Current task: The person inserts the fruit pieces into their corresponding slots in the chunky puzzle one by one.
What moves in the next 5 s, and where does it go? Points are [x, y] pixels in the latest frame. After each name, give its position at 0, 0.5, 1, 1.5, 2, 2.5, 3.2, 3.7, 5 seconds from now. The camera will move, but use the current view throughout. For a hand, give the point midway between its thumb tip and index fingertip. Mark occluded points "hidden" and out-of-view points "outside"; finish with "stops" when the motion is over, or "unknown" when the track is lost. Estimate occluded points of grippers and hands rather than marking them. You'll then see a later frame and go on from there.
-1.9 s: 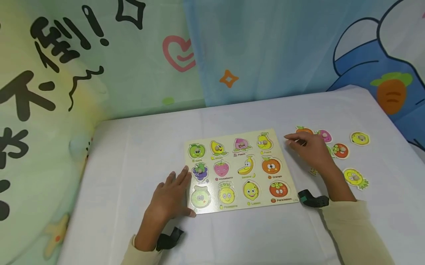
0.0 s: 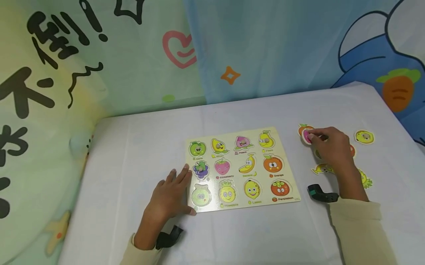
pink strawberry puzzle piece: [308, 136] [290, 134] [255, 143] [231, 161] [223, 167] stops
right hand: [316, 133] [295, 131] [263, 142] [240, 158] [232, 164] [231, 164] [233, 163] [249, 155] [324, 163]

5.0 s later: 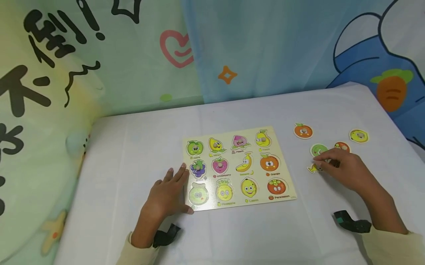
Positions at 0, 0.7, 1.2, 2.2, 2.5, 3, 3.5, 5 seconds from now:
yellow banana puzzle piece: [317, 167] [317, 163] [302, 156] [247, 162] stops
right hand: [320, 161] [324, 162] [309, 155] [257, 162] [254, 163] [254, 163] [254, 162] [291, 146]

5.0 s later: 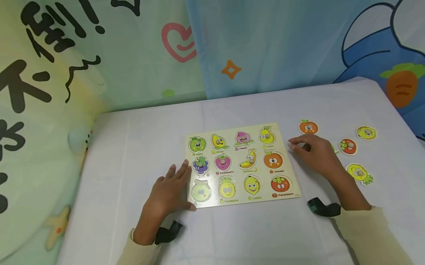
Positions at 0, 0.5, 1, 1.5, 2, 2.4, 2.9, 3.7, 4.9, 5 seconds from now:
orange fruit puzzle piece: [308, 127] [308, 128] [304, 135] [299, 141] [287, 147] [273, 159] stops
right hand: [296, 143] [311, 129] [309, 133] [306, 140] [293, 146] [282, 157] [280, 159] [279, 158] [334, 147] [338, 148]

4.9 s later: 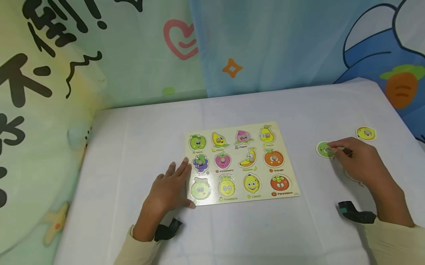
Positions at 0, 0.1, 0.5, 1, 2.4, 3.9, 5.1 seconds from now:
green guava puzzle piece: [325, 149] [325, 149] [324, 149] [317, 150] [231, 170] [202, 186] [202, 187]
right hand: [334, 148] [337, 148] [332, 148] [324, 148] [238, 167] [211, 185] [275, 159]

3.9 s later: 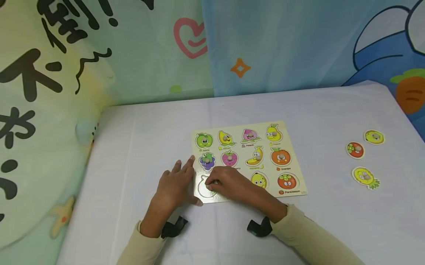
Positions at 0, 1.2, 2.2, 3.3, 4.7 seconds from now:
yellow pineapple puzzle piece: [365, 177] [365, 177] [364, 175] [354, 174] [288, 158]
left hand: [207, 181] [206, 192] stops
right hand: [217, 184] [281, 160] [365, 176] [360, 172] [294, 158]

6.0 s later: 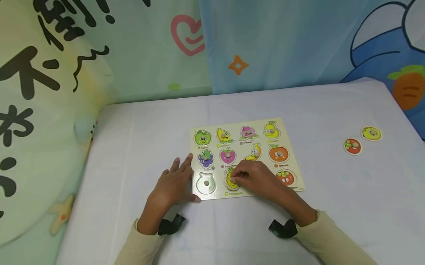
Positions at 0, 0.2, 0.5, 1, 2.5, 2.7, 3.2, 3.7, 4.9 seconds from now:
yellow lemon puzzle piece: [371, 133] [371, 133] [371, 133] [371, 133] [371, 133] [371, 133] [370, 136] [374, 138] [315, 147]
right hand: [240, 177] [239, 177] [239, 177] [240, 178] [305, 154] [328, 145] [371, 133] [380, 140] [320, 147]

